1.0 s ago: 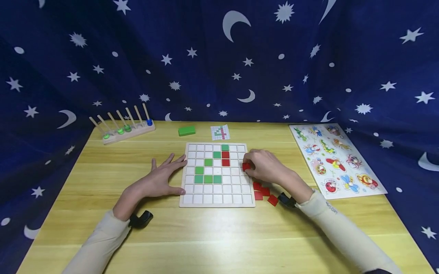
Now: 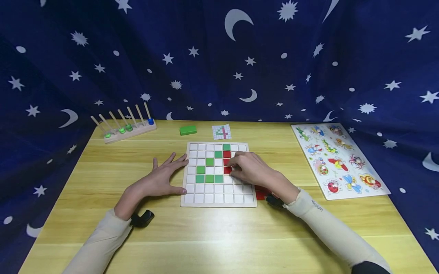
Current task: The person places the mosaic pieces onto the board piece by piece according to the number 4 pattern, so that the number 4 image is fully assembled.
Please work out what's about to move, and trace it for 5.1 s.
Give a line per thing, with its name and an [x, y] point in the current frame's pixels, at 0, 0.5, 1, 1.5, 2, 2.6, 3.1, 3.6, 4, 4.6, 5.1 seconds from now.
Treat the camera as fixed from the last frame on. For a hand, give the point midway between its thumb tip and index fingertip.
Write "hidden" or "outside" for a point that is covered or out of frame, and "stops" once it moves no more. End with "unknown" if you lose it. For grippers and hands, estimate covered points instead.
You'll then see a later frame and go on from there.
red square mosaic tile: [259, 186] [259, 186] [260, 180] [258, 175] [229, 178] stops
red square mosaic tile: [267, 191] [267, 191] [267, 191] [267, 191] [267, 191] [267, 191] [267, 191] [262, 182] [236, 186] [229, 187] [229, 187]
right hand: [234, 172] [260, 180] [262, 180] [262, 178] [233, 181] [234, 180] [269, 190] [266, 186] [239, 189] [234, 189] [263, 196]

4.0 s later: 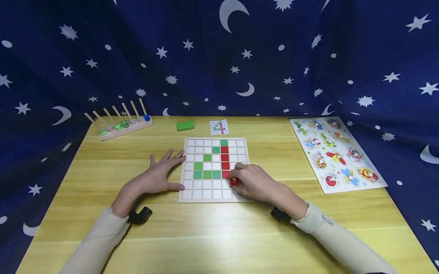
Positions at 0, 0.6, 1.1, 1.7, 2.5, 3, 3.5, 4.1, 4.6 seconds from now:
red square mosaic tile: [258, 190] [258, 190] [258, 189] [241, 185] [227, 193] stops
red square mosaic tile: hidden hidden hidden hidden hidden [273, 194] [272, 192] [242, 177] [235, 173]
right hand: [237, 185] [231, 185] [261, 191] [245, 189] [231, 199] [269, 195] [276, 195] [243, 180] [236, 176]

